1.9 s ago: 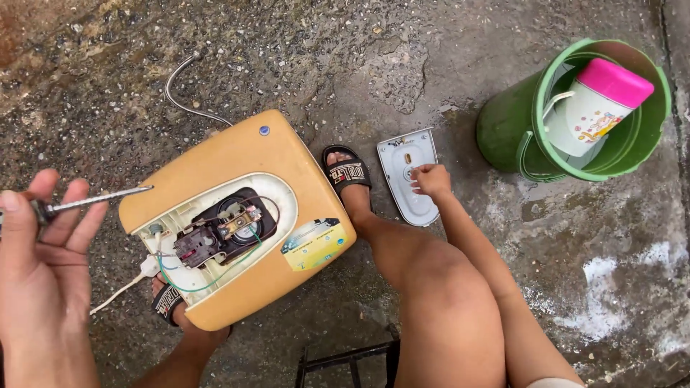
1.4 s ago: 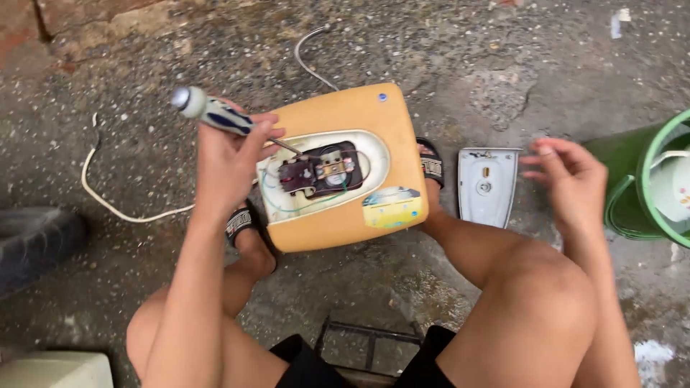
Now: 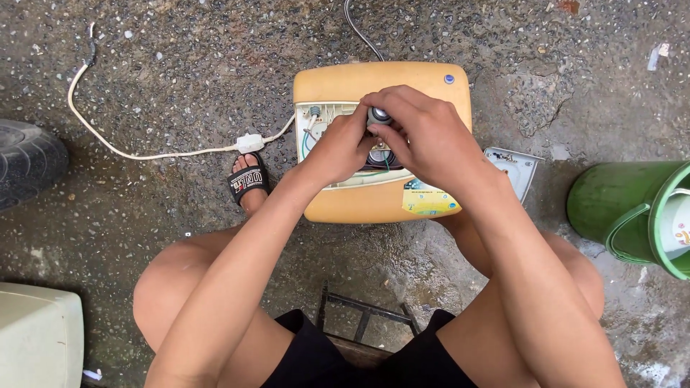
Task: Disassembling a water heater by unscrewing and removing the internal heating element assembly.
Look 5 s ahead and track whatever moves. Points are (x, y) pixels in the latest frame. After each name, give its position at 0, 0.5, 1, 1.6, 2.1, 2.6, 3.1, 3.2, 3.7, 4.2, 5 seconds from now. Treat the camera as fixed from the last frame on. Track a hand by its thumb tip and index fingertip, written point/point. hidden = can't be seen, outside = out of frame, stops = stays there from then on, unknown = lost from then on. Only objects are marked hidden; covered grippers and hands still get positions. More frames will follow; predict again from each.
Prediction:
grey and blue screwdriver: (377, 116) (377, 121) (367, 126) (355, 131) (355, 126) (356, 134) (356, 133) (356, 133) (354, 121) (356, 129) hidden
left hand: (370, 136)/(373, 118) (369, 138)/(375, 128) (367, 137)/(354, 146) (374, 149)/(368, 140) (373, 138)/(367, 128) (366, 141)/(373, 126) (380, 136)/(356, 131) (383, 150)/(367, 121) (378, 143)/(363, 116) (383, 143)/(371, 126) (364, 138)/(354, 139)
right hand: (375, 124)/(365, 100) (370, 136)/(374, 107) (369, 123)/(373, 114) (355, 149)/(362, 103) (376, 151)/(358, 116) (375, 121)/(374, 113) (369, 119)/(371, 116) (378, 132)/(368, 112) (385, 114)/(366, 110) (377, 125)/(372, 119) (369, 128)/(361, 119)

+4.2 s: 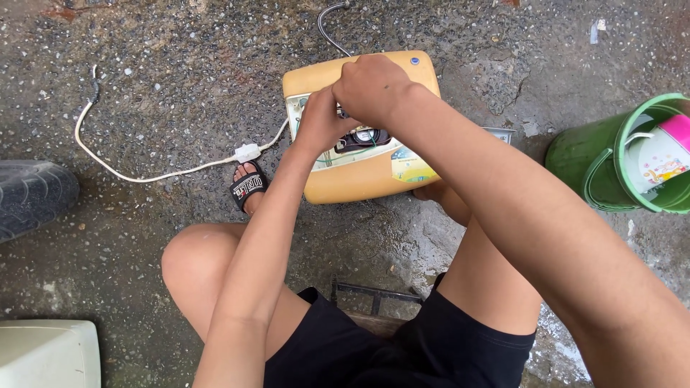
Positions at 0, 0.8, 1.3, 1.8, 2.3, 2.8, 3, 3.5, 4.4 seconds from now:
grey and blue screwdriver: (341, 109) hidden hidden hidden (335, 94) (338, 96) (346, 112) (355, 105) (352, 80)
left hand: (366, 117)/(354, 104) (349, 119)/(340, 121) (366, 122)/(352, 109) (350, 113)/(342, 117) (348, 109)/(345, 101) (351, 108)/(345, 96) (364, 117)/(351, 107) (360, 115)/(362, 95) (362, 99)/(354, 90)
right hand: (359, 102)/(353, 98) (352, 105)/(344, 99) (358, 109)/(339, 91) (354, 96)/(355, 88) (329, 98)/(352, 78) (334, 96)/(356, 77) (366, 108)/(348, 81) (363, 102)/(357, 84) (381, 100)/(374, 53)

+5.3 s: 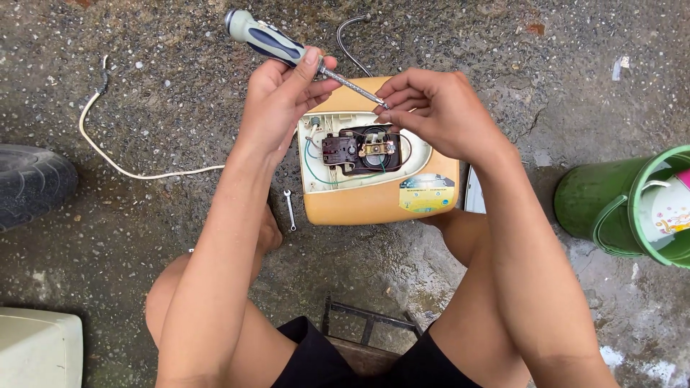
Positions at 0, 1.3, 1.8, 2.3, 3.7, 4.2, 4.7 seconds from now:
grey and blue screwdriver: (305, 59) (302, 58) (303, 63) (315, 69) (309, 65) (276, 49) (304, 60)
small metal screw: (385, 107) (388, 79) (386, 85) (386, 90) (393, 86) (504, 62) hidden
left hand: (313, 54)/(318, 56) (297, 53)/(310, 46) (300, 59)/(312, 48) (305, 58)/(319, 56) (310, 53)/(321, 59) (273, 36)/(280, 39) (305, 41)/(311, 52)
right hand: (385, 116)/(381, 99) (391, 82)/(395, 69) (388, 86)/(396, 74) (387, 88)/(400, 82) (395, 84)/(409, 79) (497, 57)/(531, 51) (524, 192)/(528, 189)

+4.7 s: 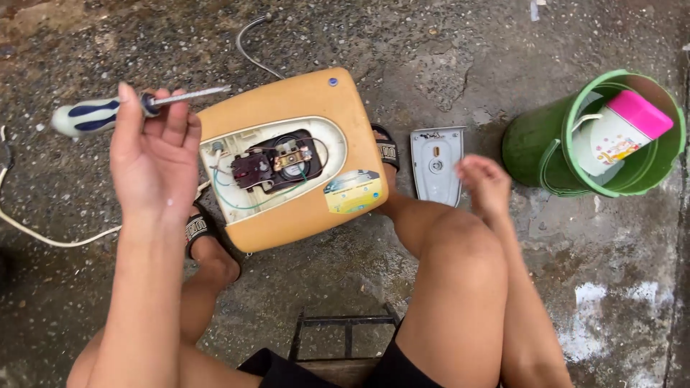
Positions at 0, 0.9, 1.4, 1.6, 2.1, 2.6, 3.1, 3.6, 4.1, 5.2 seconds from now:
grey and blue screwdriver: (140, 106) (156, 112) (163, 117) (132, 116) (143, 120) (197, 127) (237, 118) (296, 132) stops
small dark metal clip: hidden hidden hidden hidden (274, 135) (458, 184) hidden hidden hidden hidden
left hand: (128, 87)/(148, 94) (177, 98)/(180, 102) (192, 122)/(165, 111) (164, 121)/(133, 111) (176, 127)/(129, 104) (226, 134)/(193, 121) (259, 131)/(233, 114) (301, 152)/(292, 124) (296, 148)/(290, 107) (298, 150)/(295, 103)
right hand: (463, 164)/(466, 160) (457, 150)/(455, 146) (289, 150)/(284, 145) (301, 156)/(285, 155) (281, 136)/(279, 135) (461, 187)/(461, 186) (449, 138)/(449, 135) (289, 151)/(281, 90) (290, 139)/(281, 118) (286, 140)/(289, 121)

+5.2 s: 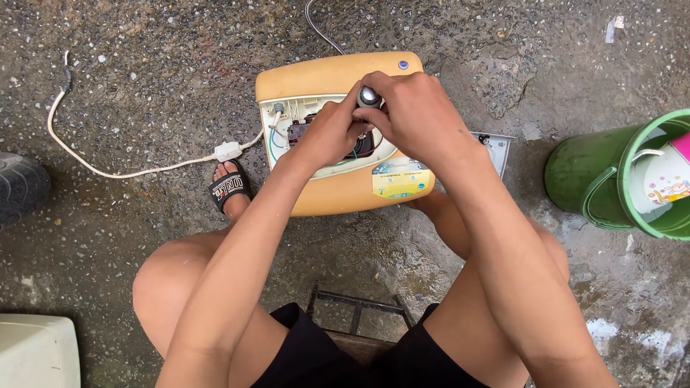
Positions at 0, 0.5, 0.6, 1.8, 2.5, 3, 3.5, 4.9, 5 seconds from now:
grey and blue screwdriver: (369, 100) (369, 99) (370, 99) (353, 113) (362, 112) (363, 113) (354, 117) hidden hidden
left hand: (362, 124)/(370, 77) (366, 121)/(368, 82) (366, 121)/(368, 82) (374, 126)/(360, 109) (374, 125)/(365, 111) (372, 125)/(358, 113) (371, 132)/(369, 96) (357, 114)/(350, 107) (357, 114)/(359, 97)
right hand: (361, 110)/(367, 92) (367, 108)/(362, 89) (368, 109)/(361, 88) (374, 116)/(358, 101) (379, 104)/(373, 99) (385, 116)/(354, 82) (380, 114)/(370, 100) (359, 92)/(380, 92) (356, 103)/(370, 93)

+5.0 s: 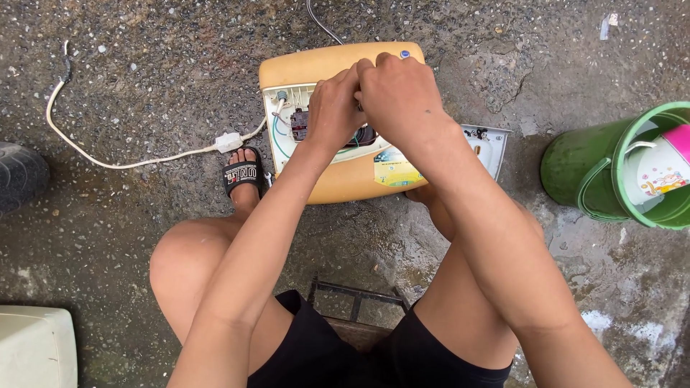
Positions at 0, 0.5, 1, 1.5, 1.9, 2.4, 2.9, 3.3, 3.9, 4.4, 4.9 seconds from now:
grey and blue screwdriver: hidden (365, 92) (373, 99) (366, 105) (369, 90) (370, 90) (373, 85) (372, 87) (374, 90) (369, 90) (347, 58)
left hand: (361, 102)/(363, 85) (361, 109)/(356, 96) (378, 113)/(367, 95) (364, 113)/(368, 106) (371, 112)/(366, 83) (365, 113)/(365, 88) (372, 112)/(360, 95) (365, 111)/(361, 99) (367, 115)/(362, 97) (364, 108)/(361, 94) (357, 82)/(353, 73)
right hand: (360, 90)/(374, 81) (344, 105)/(379, 67) (399, 97)/(372, 86) (395, 101)/(376, 91) (369, 100)/(378, 80) (363, 104)/(381, 76) (355, 96)/(386, 72) (359, 105)/(377, 64) (362, 104)/(376, 66) (398, 91)/(364, 70) (376, 98)/(375, 14)

